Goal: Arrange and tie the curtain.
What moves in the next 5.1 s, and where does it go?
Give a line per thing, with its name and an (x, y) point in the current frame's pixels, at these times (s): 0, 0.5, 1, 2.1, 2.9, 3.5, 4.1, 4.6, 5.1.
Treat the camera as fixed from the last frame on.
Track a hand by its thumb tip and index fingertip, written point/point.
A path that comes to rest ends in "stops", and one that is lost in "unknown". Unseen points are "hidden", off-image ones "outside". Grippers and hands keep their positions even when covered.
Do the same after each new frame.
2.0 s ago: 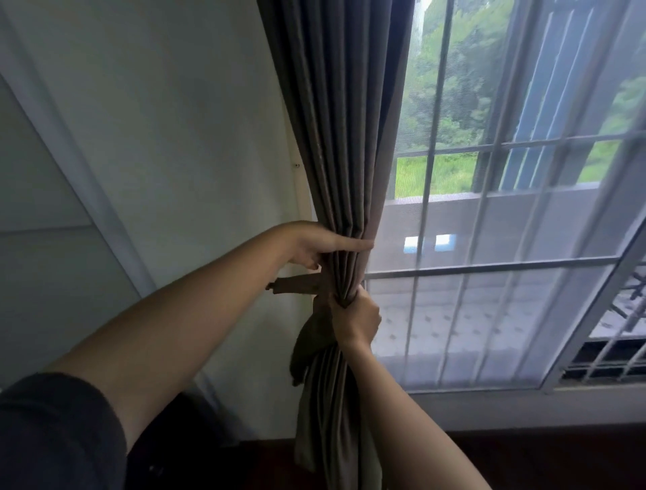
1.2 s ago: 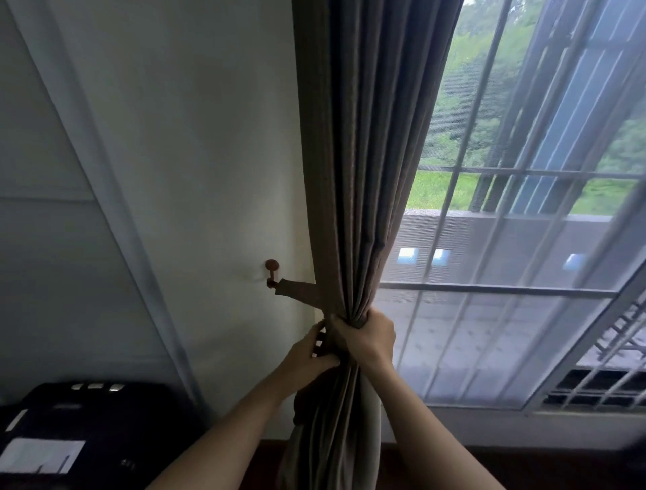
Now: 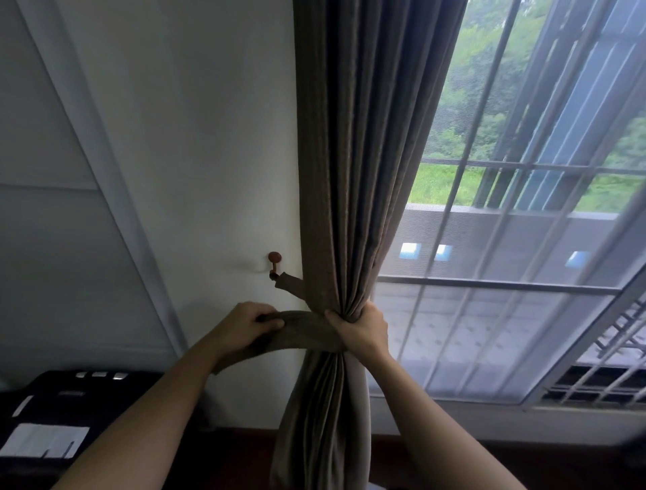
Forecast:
brown pleated curtain: (346, 230) (354, 226) (355, 227) (357, 229) (361, 226) (366, 224) (360, 214) (341, 213) (343, 213)
brown fabric tieback strap: (308, 330) (336, 330) (344, 332) (355, 328) (351, 318) (337, 316) (325, 305) (306, 295) (307, 295)
left hand: (282, 319)/(280, 329) (314, 309)/(317, 307) (328, 314)/(343, 313) (366, 326)/(362, 318) (395, 382)/(372, 360) (315, 322)/(314, 332) (269, 298)/(278, 292) (266, 270)/(267, 268) (273, 269)/(275, 269)
right hand: (330, 310)/(342, 305) (336, 308)/(346, 303) (343, 312)/(343, 296) (377, 329)/(385, 337) (363, 323)/(385, 337) (350, 290)/(360, 283) (342, 286)/(347, 280) (317, 275)/(327, 269) (315, 274)/(327, 268)

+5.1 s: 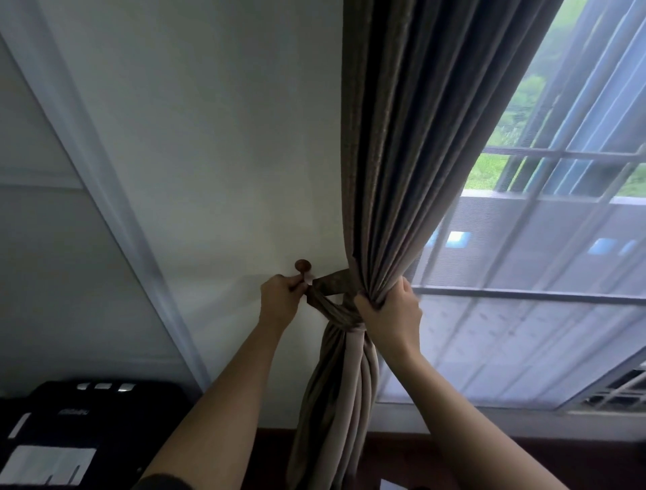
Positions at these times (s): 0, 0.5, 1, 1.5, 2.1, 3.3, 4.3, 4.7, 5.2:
brown pleated curtain: (394, 217) (387, 219) (389, 215) (390, 214) (390, 215) (390, 237) (383, 237) (371, 257) (372, 261)
brown fabric tieback strap: (342, 311) (339, 311) (341, 309) (343, 309) (365, 311) stops
left hand: (302, 282)/(303, 280) (299, 285)/(304, 282) (301, 288)/(307, 279) (301, 288)/(301, 282) (300, 331)/(303, 319) (369, 400)/(363, 408) (350, 387)/(340, 372) (332, 395)/(327, 387) (333, 395)/(329, 391)
right hand: (363, 296)/(377, 288) (358, 295)/(374, 285) (359, 295)/(374, 285) (358, 293)/(374, 283) (355, 333)/(388, 305) (389, 340)/(386, 340) (374, 381)/(382, 375) (357, 392)/(365, 384) (363, 395)/(365, 385)

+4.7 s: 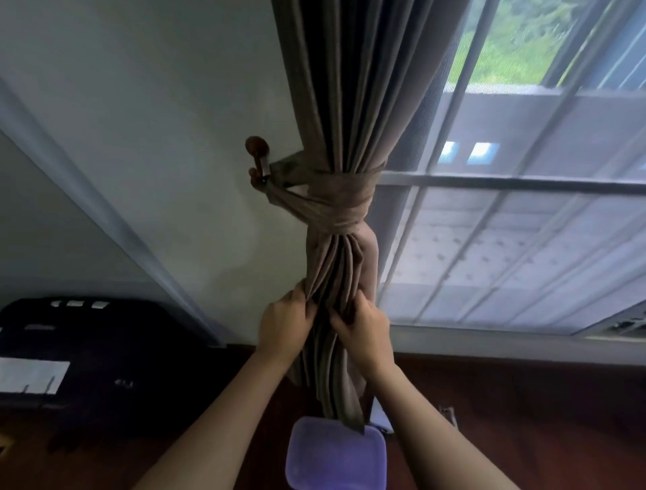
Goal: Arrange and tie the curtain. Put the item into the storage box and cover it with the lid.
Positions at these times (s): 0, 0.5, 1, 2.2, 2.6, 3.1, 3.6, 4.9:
brown pleated curtain: (353, 126) (357, 128) (351, 128) (374, 41) (366, 102) (358, 136) (348, 229) (321, 216)
left hand: (306, 315)/(300, 305) (308, 315)/(304, 311) (303, 335)/(296, 336) (306, 112)/(296, 115) (309, 287)/(297, 271) (305, 316)/(301, 305) (322, 335)/(309, 333) (299, 364)/(278, 336)
right hand: (336, 312)/(347, 304) (344, 316)/(347, 304) (362, 342)/(364, 337) outside (370, 264)/(376, 255) (327, 321)/(342, 313) (343, 330)/(350, 329) (369, 358)/(376, 336)

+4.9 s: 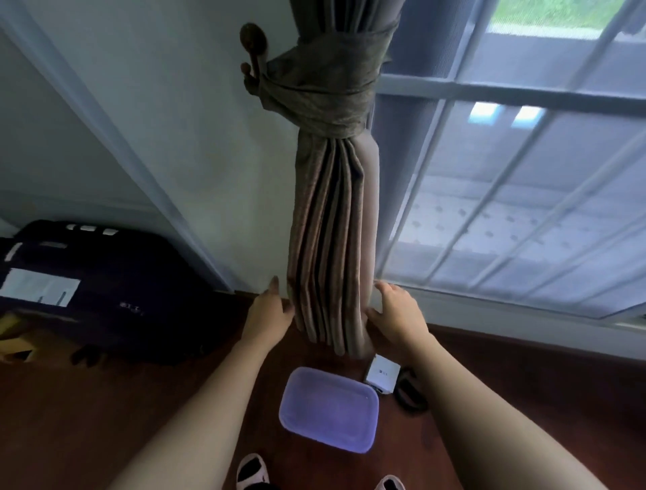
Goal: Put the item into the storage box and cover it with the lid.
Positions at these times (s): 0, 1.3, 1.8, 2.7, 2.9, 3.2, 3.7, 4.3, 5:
brown pleated curtain: (336, 162) (330, 325) stops
translucent purple lid: (329, 409) (329, 409) (328, 410) (401, 456) stops
translucent purple storage box: (329, 413) (329, 413) (328, 414) (401, 461) stops
left hand: (292, 303)/(274, 273) (303, 412)/(290, 398) (289, 399)/(280, 396) (362, 445)/(353, 431) (374, 433)/(358, 415) (372, 432)/(359, 422) (372, 432)/(359, 421) (370, 428)/(361, 421) (377, 429)/(361, 421)
right hand: (366, 305)/(377, 285) (368, 428)/(384, 412) (364, 409)/(378, 400) (444, 458)/(452, 443) (445, 459)/(452, 443) (446, 459)/(454, 444) stops

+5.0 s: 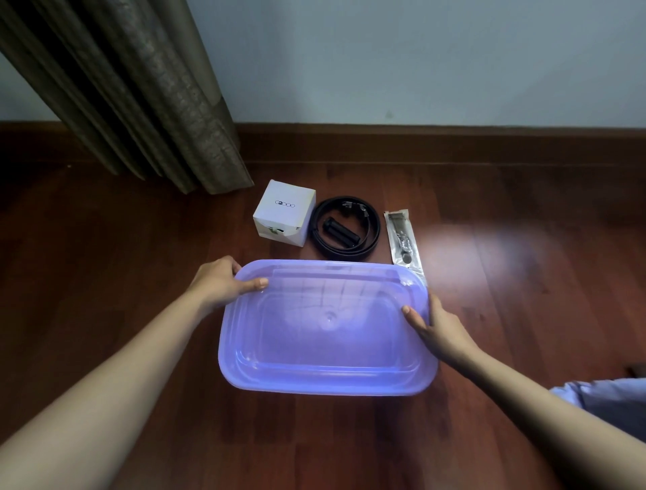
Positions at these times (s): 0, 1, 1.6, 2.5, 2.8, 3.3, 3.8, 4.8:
translucent purple lid: (328, 323) (328, 321) (329, 306) (119, 316) (129, 317) (125, 308) stops
small white cardboard box: (285, 212) (285, 212) (285, 212) (285, 212) (285, 212) (285, 212) (286, 209) (278, 310)
left hand: (270, 280)/(243, 278) (272, 253)/(244, 261) (257, 232)/(234, 247) (39, 296)/(33, 294) (60, 290)/(31, 282) (281, 202)/(269, 171) (306, 227)/(291, 201) (304, 359)/(283, 323)
right hand: (403, 306)/(420, 290) (405, 305)/(423, 292) (425, 278)/(428, 281) (191, 307)/(212, 279) (198, 306)/(213, 273) (326, 265)/(347, 244) (371, 292)/(380, 262) (371, 282)/(378, 262)

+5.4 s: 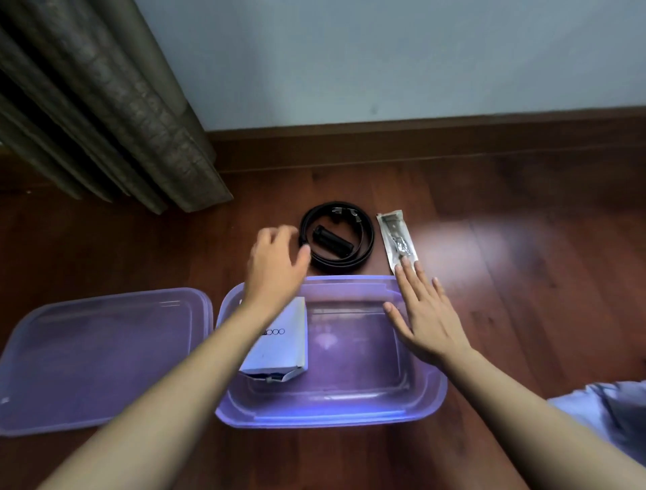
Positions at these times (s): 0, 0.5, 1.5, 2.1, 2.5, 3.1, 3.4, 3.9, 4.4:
coiled black belt: (336, 236) (339, 232) (381, 223) (376, 273) (365, 333) (363, 341) stops
left hand: (302, 244)/(290, 232) (311, 234)/(304, 224) (331, 214)/(344, 202) (332, 269)/(328, 247) (331, 323)/(321, 303) (311, 317)/(300, 303) (309, 351)/(287, 293) (308, 342)/(283, 290) (324, 244)/(343, 226)
right hand: (387, 305)/(399, 263) (387, 298)/(398, 266) (444, 155)/(393, 209) (392, 289)/(388, 289) (405, 331)/(407, 313) (410, 348)/(395, 319) (390, 321)/(387, 318) (390, 326)/(387, 319) (396, 315)/(414, 270)

